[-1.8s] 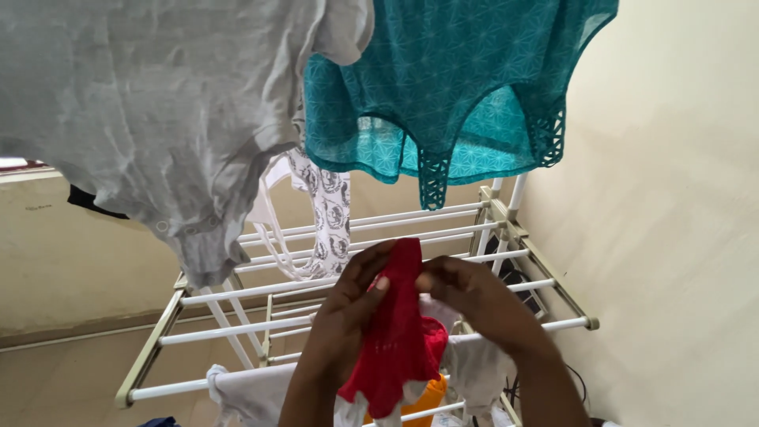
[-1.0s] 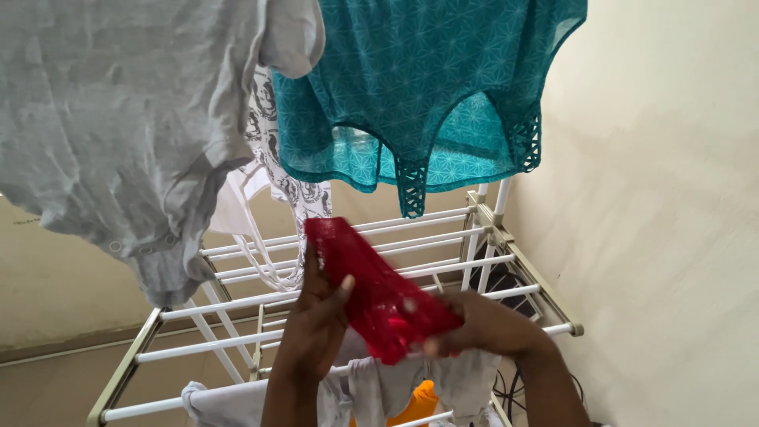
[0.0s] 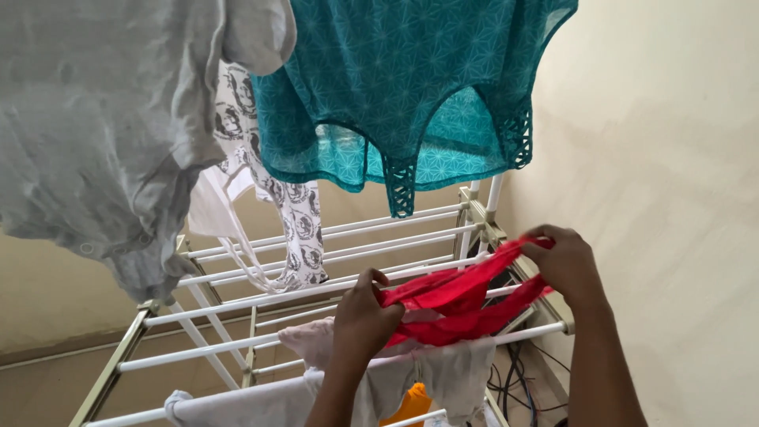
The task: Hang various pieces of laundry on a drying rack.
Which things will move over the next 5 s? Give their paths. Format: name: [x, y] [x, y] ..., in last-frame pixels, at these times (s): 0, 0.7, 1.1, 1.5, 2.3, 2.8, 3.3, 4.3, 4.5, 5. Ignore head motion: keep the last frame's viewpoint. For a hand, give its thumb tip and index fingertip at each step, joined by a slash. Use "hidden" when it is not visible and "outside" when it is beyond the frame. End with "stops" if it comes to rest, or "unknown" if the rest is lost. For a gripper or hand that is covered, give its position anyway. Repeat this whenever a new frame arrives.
red underwear: [460, 301] [458, 314] [453, 301] [447, 313] [453, 307] [498, 300] stops
left hand: [396, 305]/[383, 285] [395, 297]/[391, 292] [387, 287]/[385, 279] [425, 307]/[416, 289] [403, 314]/[402, 304] [301, 320]/[298, 309] [75, 397]/[80, 389] outside outside outside
right hand: [524, 245]/[526, 235] [542, 274]/[540, 275] [540, 261]/[535, 255] [483, 281]/[487, 269] [491, 282]/[494, 281] [342, 292]/[348, 289] [102, 381]/[123, 375] outside outside outside

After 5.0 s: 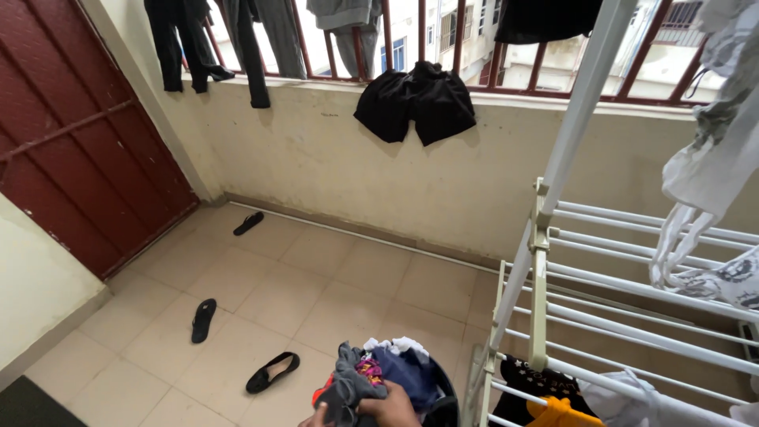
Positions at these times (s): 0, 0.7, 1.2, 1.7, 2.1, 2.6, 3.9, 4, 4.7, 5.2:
dark grey baby pants: [349, 385] [448, 281] [675, 248] [666, 261] [712, 262] outside outside outside hidden outside
magenta and gold patterned bonnet: [370, 370] [380, 340] [594, 263] [618, 257] [602, 266] [630, 294] [729, 319] stops
navy and white garment: [409, 374] [402, 414] [579, 331] [533, 277] [549, 318] stops
left hand: [333, 394]/[330, 385] [316, 311]/[364, 279] [599, 257]/[595, 253] [637, 294]/[593, 248] [661, 336]/[636, 293] [675, 315]/[621, 257] outside outside unknown
right hand: [359, 407]/[359, 391] [508, 289]/[487, 270] outside/[746, 241] [687, 293]/[696, 290] outside outside outside outside unknown

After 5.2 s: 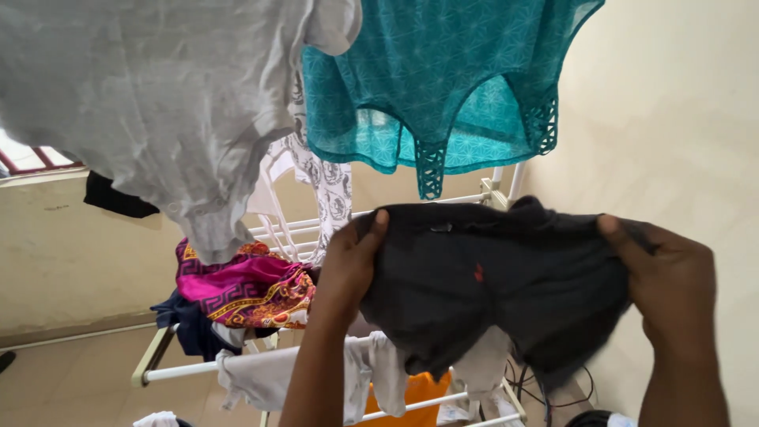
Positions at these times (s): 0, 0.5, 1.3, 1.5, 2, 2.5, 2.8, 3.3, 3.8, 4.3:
dark grey baby pants: [496, 285] [464, 224] [432, 152] [437, 127] [459, 181] [489, 162] [507, 147] [463, 158] [432, 229] [424, 241]
left hand: [385, 216]/[396, 224] [363, 159]/[363, 134] [327, 136]/[322, 115] [328, 118]/[323, 94] [345, 182]/[343, 173] [353, 178]/[349, 153] [336, 181]/[326, 160] [337, 180]/[331, 163] [350, 233]/[349, 246] [343, 253]/[344, 260]
right hand: [610, 222]/[614, 234] [573, 164]/[584, 163] [568, 93]/[556, 96] [584, 78]/[568, 74] [542, 147]/[531, 152] [595, 136]/[580, 142] [596, 150]/[581, 152] [524, 141]/[519, 142] [486, 223]/[489, 221] [478, 241]/[479, 245]

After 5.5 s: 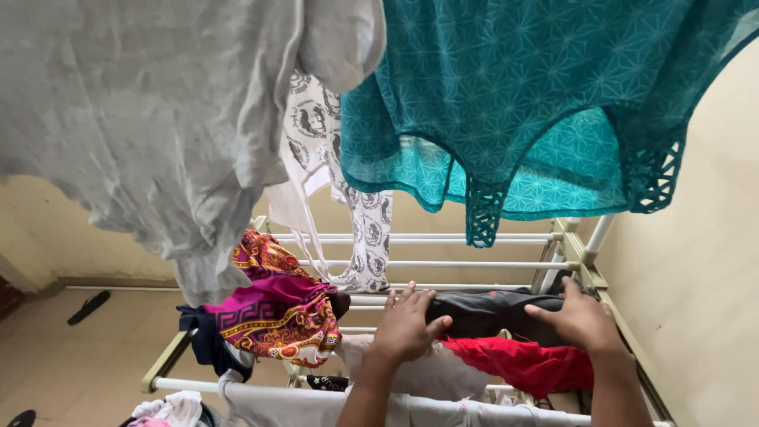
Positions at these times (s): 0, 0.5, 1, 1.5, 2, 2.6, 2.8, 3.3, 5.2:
dark grey baby pants: [492, 314] [590, 371] stops
magenta and gold patterned bonnet: [275, 308] [267, 310] [323, 314] [403, 337] [431, 343] [468, 367] [502, 354] [512, 373] outside
left hand: [448, 320]/[430, 290] [348, 320]/[310, 299] [308, 263]/[307, 266] [383, 269]/[393, 277] [409, 269]/[434, 277] [437, 333]/[432, 322] [438, 365]/[438, 341] [436, 315]/[406, 334] [530, 100]/[501, 53]
right hand: [530, 311]/[573, 277] [479, 313]/[493, 281] [444, 309]/[450, 286] [445, 306]/[441, 290] [445, 312]/[430, 300] [481, 314]/[466, 304] [521, 304]/[502, 297] [561, 329]/[547, 332] unknown

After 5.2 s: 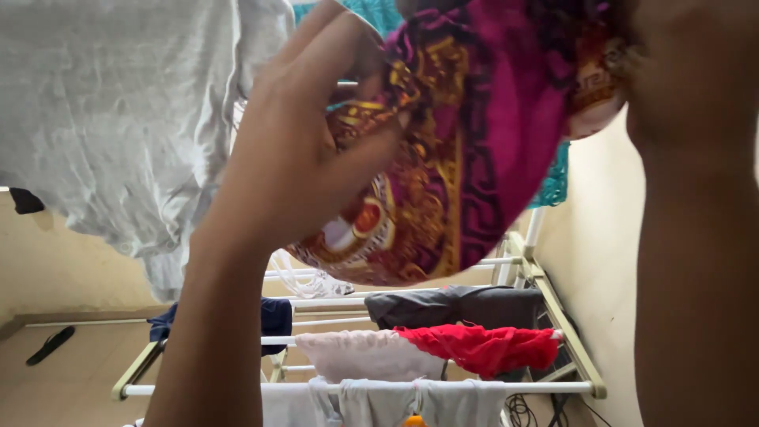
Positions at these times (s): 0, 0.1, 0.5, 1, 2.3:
magenta and gold patterned bonnet: [457, 148] [449, 151] [428, 152] [443, 151] [452, 94]
left hand: [384, 124]/[354, 95] [377, 121]/[350, 84] [364, 117]/[326, 87] [390, 165]/[370, 80] [417, 59]/outside

